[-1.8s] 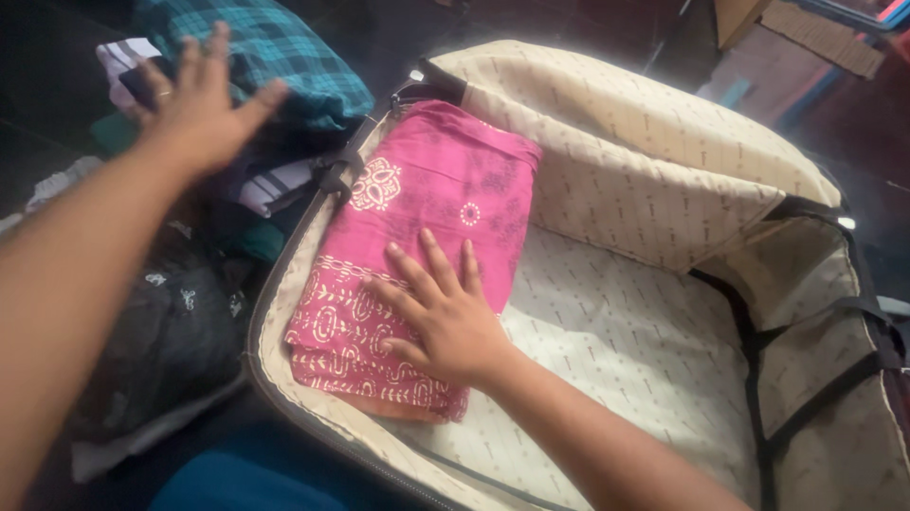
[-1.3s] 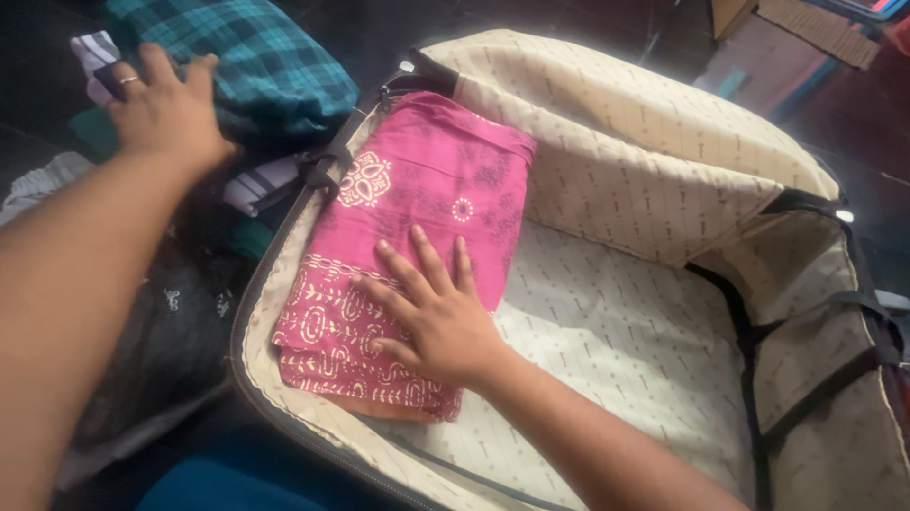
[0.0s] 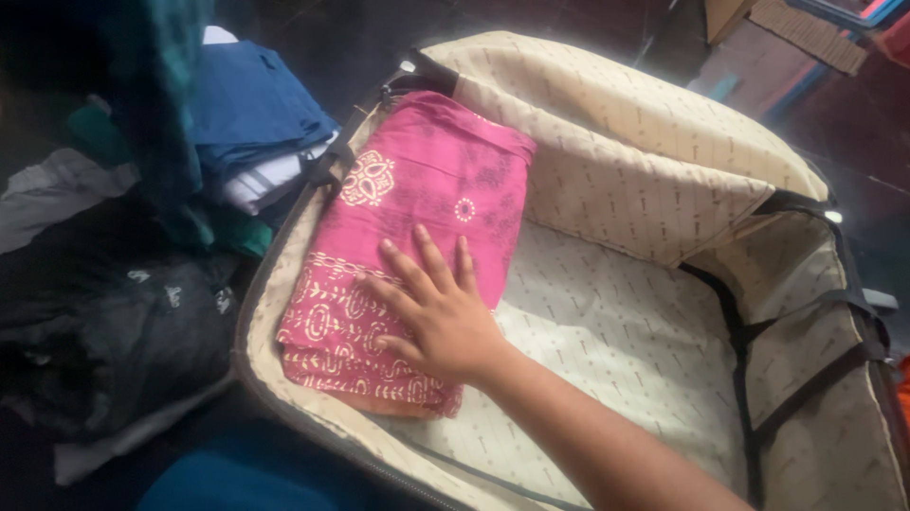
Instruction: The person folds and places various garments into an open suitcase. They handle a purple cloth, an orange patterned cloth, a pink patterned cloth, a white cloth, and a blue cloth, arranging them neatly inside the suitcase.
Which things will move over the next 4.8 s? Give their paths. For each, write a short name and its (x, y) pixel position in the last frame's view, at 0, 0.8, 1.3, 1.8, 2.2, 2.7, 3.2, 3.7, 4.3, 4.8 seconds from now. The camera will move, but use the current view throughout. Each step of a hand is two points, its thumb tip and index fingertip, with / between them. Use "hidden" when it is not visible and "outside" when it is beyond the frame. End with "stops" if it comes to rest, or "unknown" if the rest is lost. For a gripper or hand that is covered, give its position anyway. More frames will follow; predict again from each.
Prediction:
green plaid cloth: (135, 92) (75, 159) (170, 214) stops
navy blue garment: (256, 102) (256, 102) (256, 102) (214, 95) (206, 88) (210, 87) (214, 55) outside (40, 153) (92, 211)
white cloth with striped border: (270, 177) (270, 177) (270, 177) (270, 177) (270, 177) (270, 177) (270, 177) (270, 177) (270, 177) (211, 90)
left hand: (92, 62)/(91, 46) (125, 265)/(98, 206) (176, 125)/(107, 86) (239, 179)/(229, 115) (219, 147)/(234, 124) (229, 145)/(225, 126) (194, 90)/(183, 79) (97, 289)/(72, 276) (195, 177)/(196, 83) (234, 158)/(252, 131)

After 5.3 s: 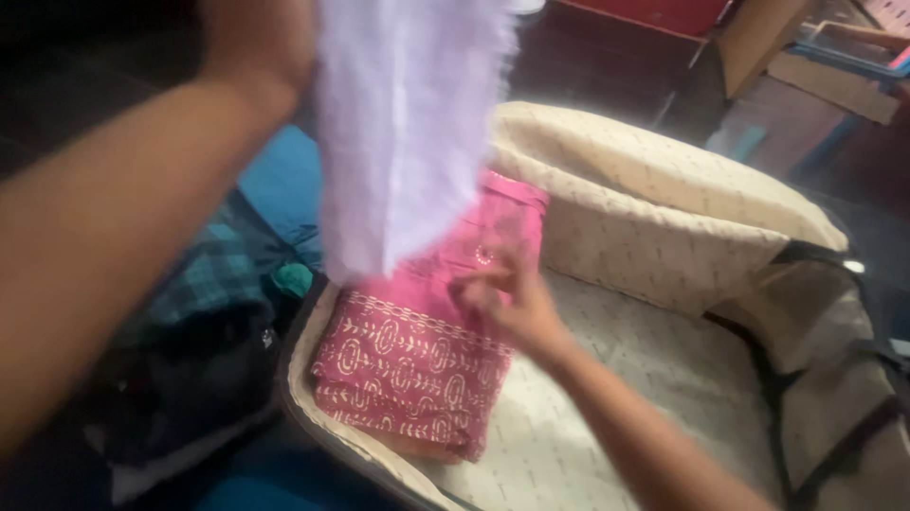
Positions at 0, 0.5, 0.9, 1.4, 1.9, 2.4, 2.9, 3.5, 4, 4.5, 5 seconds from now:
white cloth with striped border: (405, 128) (610, 399) (588, 404) (589, 407) (593, 406) (587, 399) (606, 387) (613, 369) (601, 374) (564, 366) (586, 373)
left hand: outside (569, 284)/(554, 273) (578, 364)/(540, 320) (536, 350)/(525, 332) (582, 337)/(574, 321) (589, 369)/(597, 357) (576, 289)/(522, 272) (522, 337)/(506, 281) (560, 298)/(550, 292) (530, 348)/(493, 302) (542, 360)/(534, 337)
right hand: (475, 293)/(465, 243) (668, 374)/(671, 395) (634, 355)/(642, 376) (581, 360)/(596, 357) (591, 311)/(566, 331) (571, 329)/(567, 340) (601, 287)/(578, 290) (657, 362)/(688, 358) (614, 309)/(639, 288) (547, 355)/(549, 316) (606, 354)/(643, 337)

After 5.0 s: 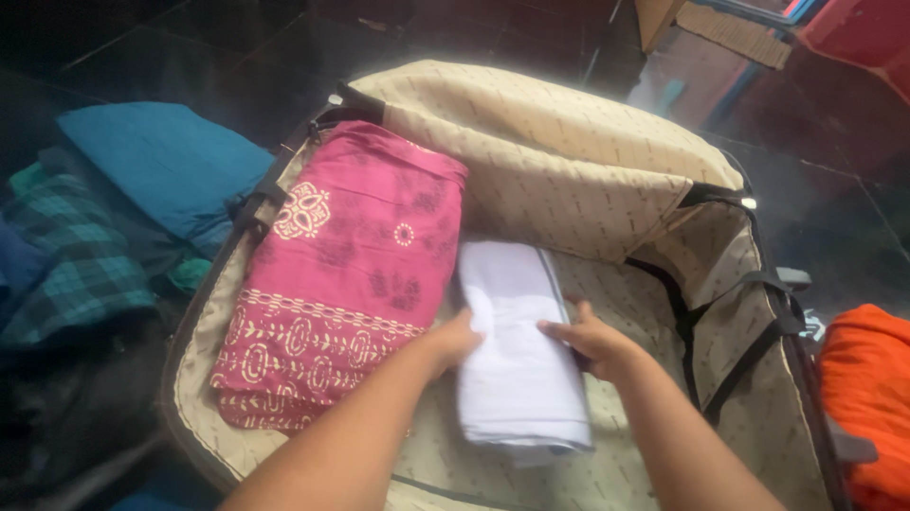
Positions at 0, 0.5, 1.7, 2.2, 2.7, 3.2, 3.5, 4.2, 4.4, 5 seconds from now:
white cloth with striped border: (519, 348) (596, 355) (635, 357) stops
teal blue folded cloth: (165, 165) (165, 165) (165, 165) (165, 165) (165, 165) (165, 165) (165, 165) (153, 152) (149, 147) (161, 148)
left hand: (481, 338)/(475, 315) (504, 368)/(495, 361) (501, 373)/(494, 355) (500, 374)/(496, 354) (521, 237)/(532, 218) (151, 145)/(138, 139) (155, 178)/(149, 175) (159, 185)/(163, 187) (160, 188)/(168, 191) (116, 165)/(120, 165)
right hand: (540, 326)/(577, 305) (597, 326)/(620, 286) (563, 382)/(569, 384) (549, 390)/(553, 374) (485, 368)/(488, 320) (477, 372)/(482, 323) stops

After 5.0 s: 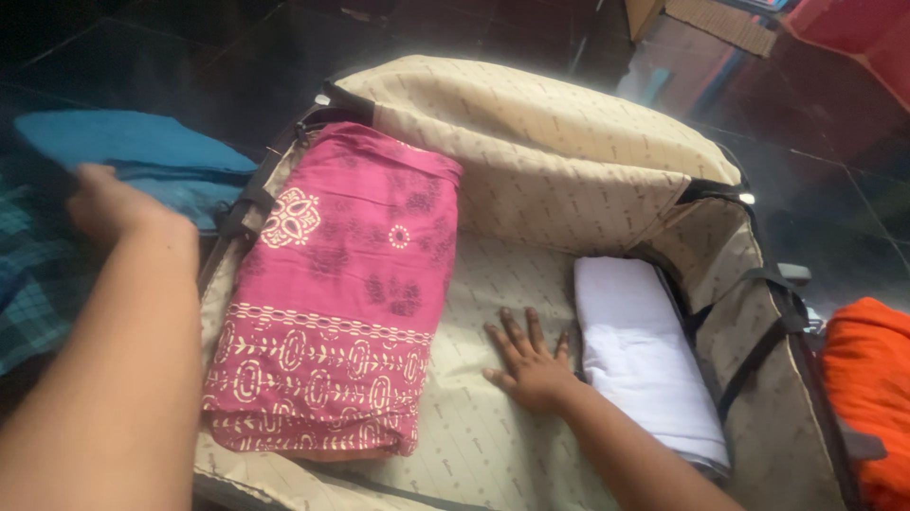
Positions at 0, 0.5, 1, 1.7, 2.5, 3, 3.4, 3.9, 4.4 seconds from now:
teal blue folded cloth: (149, 159) (203, 109) (574, 251) (562, 361) (549, 361) (543, 364) (546, 367) (568, 343) (579, 343)
left hand: (101, 173)/(105, 172) (98, 56)/(111, 43) (396, 66)/(445, 74) (478, 276)/(482, 278) (490, 268)/(500, 269) (513, 323)/(510, 301) (485, 312)/(472, 282) (461, 282)/(468, 226) (518, 381)/(522, 343)
right hand: (485, 374)/(491, 326) (485, 371)/(490, 323) (533, 350)/(549, 310) (681, 283)/(619, 291) (511, 293)/(521, 262) (516, 313)/(520, 273) (518, 337)/(510, 278) (685, 286)/(666, 269) (689, 287)/(668, 268)

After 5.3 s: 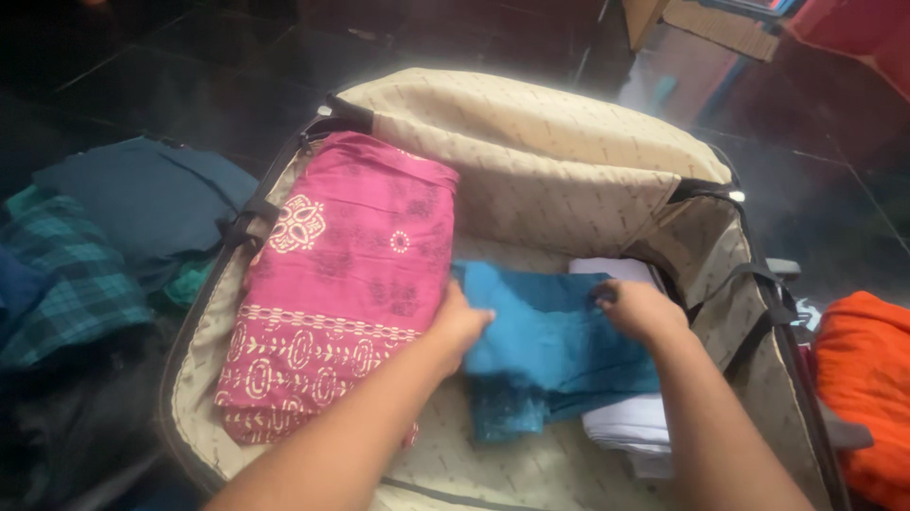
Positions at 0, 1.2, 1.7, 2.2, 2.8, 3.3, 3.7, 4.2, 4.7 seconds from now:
teal blue folded cloth: (547, 343) (560, 334) (562, 333) (549, 332) (556, 320) (529, 324) (529, 335) (518, 330) (533, 330)
left hand: (491, 312)/(469, 279) (503, 326)/(483, 298) (476, 342)/(473, 327) (483, 343)/(459, 326) (485, 310)/(462, 303) (461, 309)/(435, 297) (462, 317)/(431, 291) (489, 325)/(436, 297) (488, 332)/(442, 302)
right hand: (597, 303)/(595, 288) (558, 328)/(566, 307) (549, 326)/(556, 304) (553, 372)/(557, 358) (556, 318)/(558, 298) (543, 364)/(545, 349) (603, 246)/(579, 256) (556, 319)/(557, 282) (615, 296)/(624, 292)

